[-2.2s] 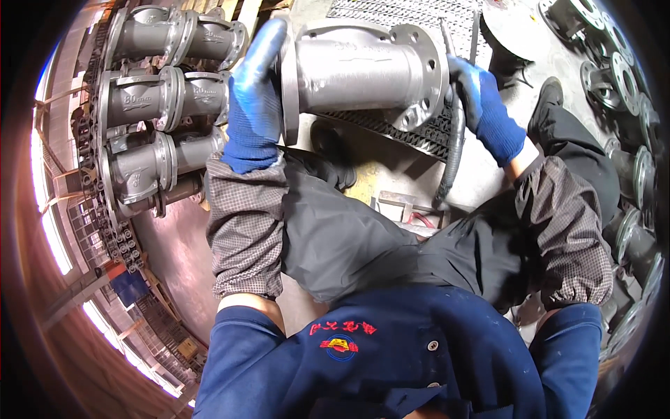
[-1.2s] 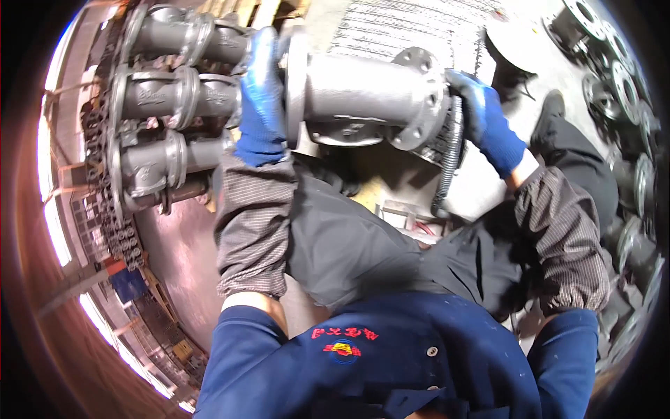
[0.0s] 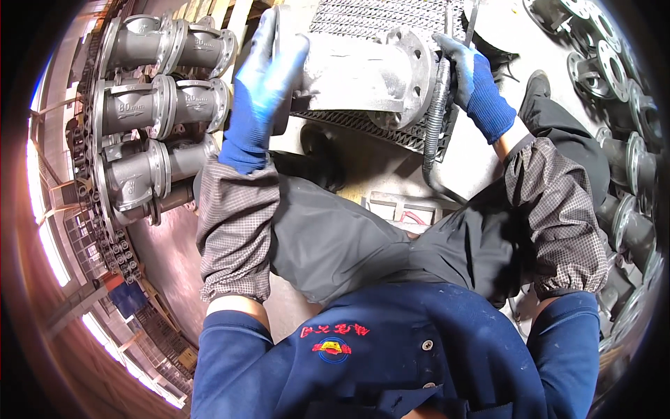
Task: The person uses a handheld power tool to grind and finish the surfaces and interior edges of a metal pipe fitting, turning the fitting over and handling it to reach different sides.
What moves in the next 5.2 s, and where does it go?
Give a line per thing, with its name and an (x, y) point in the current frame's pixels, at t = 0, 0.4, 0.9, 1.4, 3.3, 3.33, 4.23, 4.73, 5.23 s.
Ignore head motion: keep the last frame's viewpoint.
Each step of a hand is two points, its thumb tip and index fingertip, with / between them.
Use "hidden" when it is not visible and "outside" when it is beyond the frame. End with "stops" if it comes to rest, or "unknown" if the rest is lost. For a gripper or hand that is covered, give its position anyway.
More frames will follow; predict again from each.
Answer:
grey flanged metal pipe fitting: (351, 75) (347, 74) (353, 74) (360, 66) (354, 64) (356, 65) (349, 62) (355, 93) (349, 86)
pneumatic die grinder with hose: (445, 63) (466, 128) (425, 127) (431, 138) (425, 125) (427, 123) (468, 71) (448, 81) (380, 88)
flat pointed metal scraper: (470, 37) (494, 98) (455, 120) (461, 137) (458, 124) (461, 122) (488, 66) (471, 70) (424, 75)
left hand: (297, 46)/(281, 21) (305, 50)/(270, 26) (310, 56)/(270, 28) (315, 33)/(289, 11) (301, 32)/(300, 11) (301, 38)/(298, 9) (290, 22)/(285, 3) (302, 36)/(299, 25) (291, 27)/(307, 15)
right hand: (437, 55)/(434, 47) (460, 101)/(445, 104) (429, 130)/(407, 128) (430, 150)/(416, 144) (430, 135)/(416, 133) (430, 135)/(416, 133) (462, 69)/(454, 70) (445, 78)/(438, 79) (394, 105)/(380, 83)

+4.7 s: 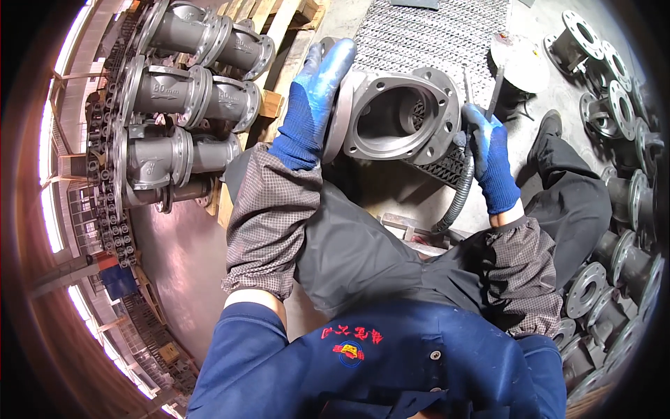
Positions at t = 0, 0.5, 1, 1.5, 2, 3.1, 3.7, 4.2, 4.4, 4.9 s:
grey flanged metal pipe fitting: (389, 113) (385, 106) (389, 107) (390, 105) (383, 105) (383, 108) (383, 103) (375, 101) (383, 96) (399, 89)
pneumatic die grinder with hose: (470, 113) (419, 113) (406, 128) (410, 124) (412, 116) (458, 152) (490, 113) (334, 159) (324, 148) (522, 128)
flat pointed metal scraper: (492, 105) (457, 104) (436, 118) (440, 116) (447, 107) (474, 115) (519, 110) (379, 187) (338, 139) (522, 134)
left hand: (353, 53)/(346, 43) (341, 42)/(354, 35) (338, 38)/(355, 36) (345, 47)/(354, 32) (329, 46)/(342, 41) (325, 76)/(326, 65) (321, 84)/(317, 61) (300, 116)/(314, 83) (308, 112)/(323, 84) (364, 121)/(322, 62)
right hand: (468, 111)/(461, 110) (431, 127)/(417, 106) (416, 138)/(403, 124) (419, 137)/(405, 119) (421, 129)/(411, 104) (454, 138)/(445, 125) (473, 125)/(470, 109) (361, 128)/(329, 186) (324, 167)/(320, 198) (503, 135)/(500, 134)

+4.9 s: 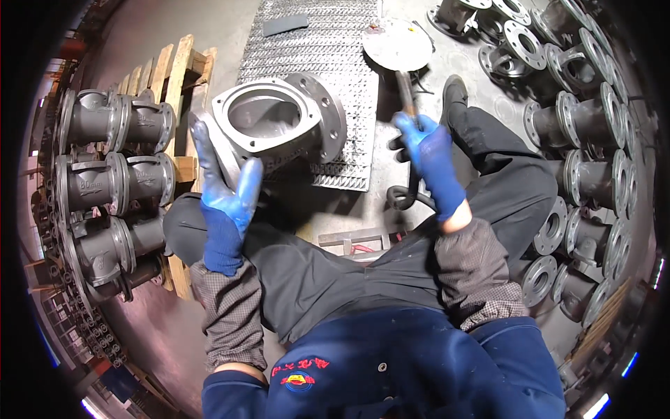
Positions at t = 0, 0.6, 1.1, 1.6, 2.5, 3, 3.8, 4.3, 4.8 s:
grey flanged metal pipe fitting: (272, 124) (265, 98) (252, 103) (290, 131) (304, 125) stops
pneumatic die grinder with hose: (409, 109) (419, 113) (395, 110) stops
flat pointed metal scraper: (417, 113) (430, 106) (368, 84) (359, 65) (425, 87) (442, 89) (445, 90) (438, 81) (436, 82)
left hand: (251, 165)/(199, 126) (216, 90)/(219, 66) (222, 122)/(186, 91) (247, 152)/(255, 150) (253, 152)/(260, 170) (248, 160)/(259, 168) (253, 163)/(261, 163) stops
right hand: (396, 123)/(396, 123) (419, 111)/(409, 113) (360, 79)/(353, 76) (361, 86)/(354, 85) (432, 100)/(427, 89) (442, 99)/(438, 81) (448, 97)/(439, 80) (442, 88)/(439, 77) (441, 87)/(438, 78)

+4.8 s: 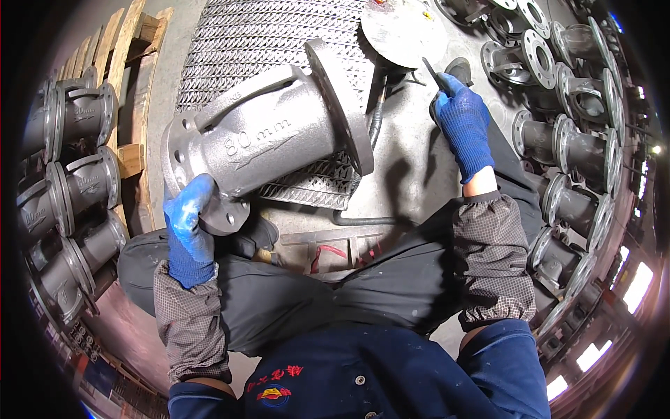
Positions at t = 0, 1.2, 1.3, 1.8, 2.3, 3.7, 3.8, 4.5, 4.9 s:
flat pointed metal scraper: (439, 82) (333, 159) (326, 156) (318, 146) (315, 146) (313, 129) stops
left hand: (196, 192)/(210, 178) (221, 166)/(221, 151) (222, 166)/(214, 145) (227, 170)/(185, 128) (230, 171)/(192, 134) (226, 170)/(217, 144) (229, 168)/(198, 129) (228, 170)/(198, 131) (228, 169)/(190, 130)
right hand: (444, 91)/(441, 77) (374, 191)/(336, 154) (366, 177)/(329, 149) (359, 173)/(319, 138) (352, 166)/(319, 141) (361, 145)/(314, 122) stops

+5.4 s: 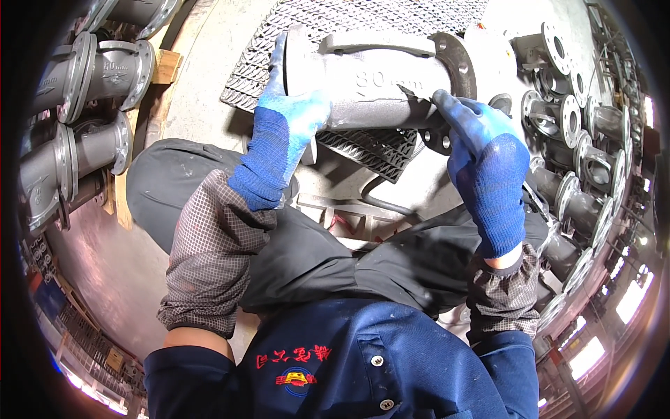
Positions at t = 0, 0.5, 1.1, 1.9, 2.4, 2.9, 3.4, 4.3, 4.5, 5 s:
grey flanged metal pipe fitting: (377, 84) (379, 84) (380, 83) (380, 84) (381, 84) (378, 84) (383, 84) (380, 81) (401, 86) (375, 79)
flat pointed metal scraper: (431, 100) (443, 97) (428, 99) (424, 96) (425, 96) (450, 83) (481, 81) (481, 78) (481, 79) (484, 83)
left hand: (323, 102)/(287, 43) (326, 99)/(291, 44) (325, 112)/(294, 51) (327, 106)/(288, 48) (322, 103)/(297, 61) (320, 94)/(285, 34) (355, 78)/(328, 2) (403, 176)/(420, 131) (400, 141)/(404, 84) (401, 173)/(416, 126)
right hand: (464, 128)/(444, 99) (480, 128)/(453, 91) (461, 124)/(445, 111) (462, 132)/(438, 101) (468, 129)/(437, 96) (487, 121)/(458, 76) (482, 102)/(488, 60) (482, 101)/(489, 61) (484, 99)/(490, 58) (485, 106)/(492, 60)

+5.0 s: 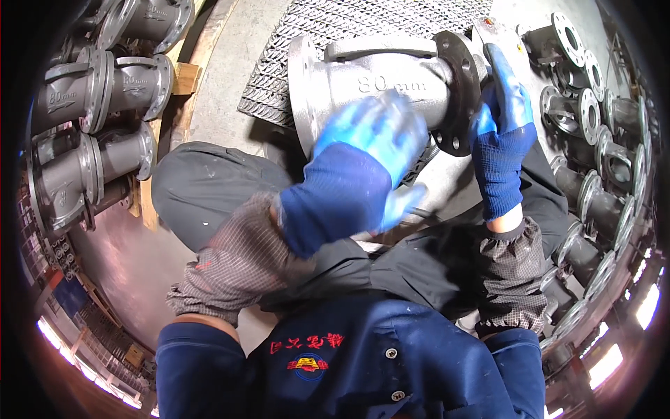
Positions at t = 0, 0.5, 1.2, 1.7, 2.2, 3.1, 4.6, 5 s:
flat pointed metal scraper: (490, 80) (463, 125) (438, 118) (439, 118) (443, 119) (429, 114) (429, 91) (430, 91)
left hand: (410, 175)/(422, 128) (330, 99)/(318, 77) (336, 110)/(310, 82) (337, 110)/(306, 83) (338, 111)/(308, 85) (339, 109)/(306, 85) (345, 123)/(331, 95) (343, 115)/(308, 92)
right hand: (493, 104)/(494, 55) (477, 151)/(464, 99) (456, 143)/(439, 92) (457, 143)/(439, 94) (459, 139)/(442, 96) (456, 151)/(427, 105) (464, 110)/(446, 91) (481, 121)/(437, 87)

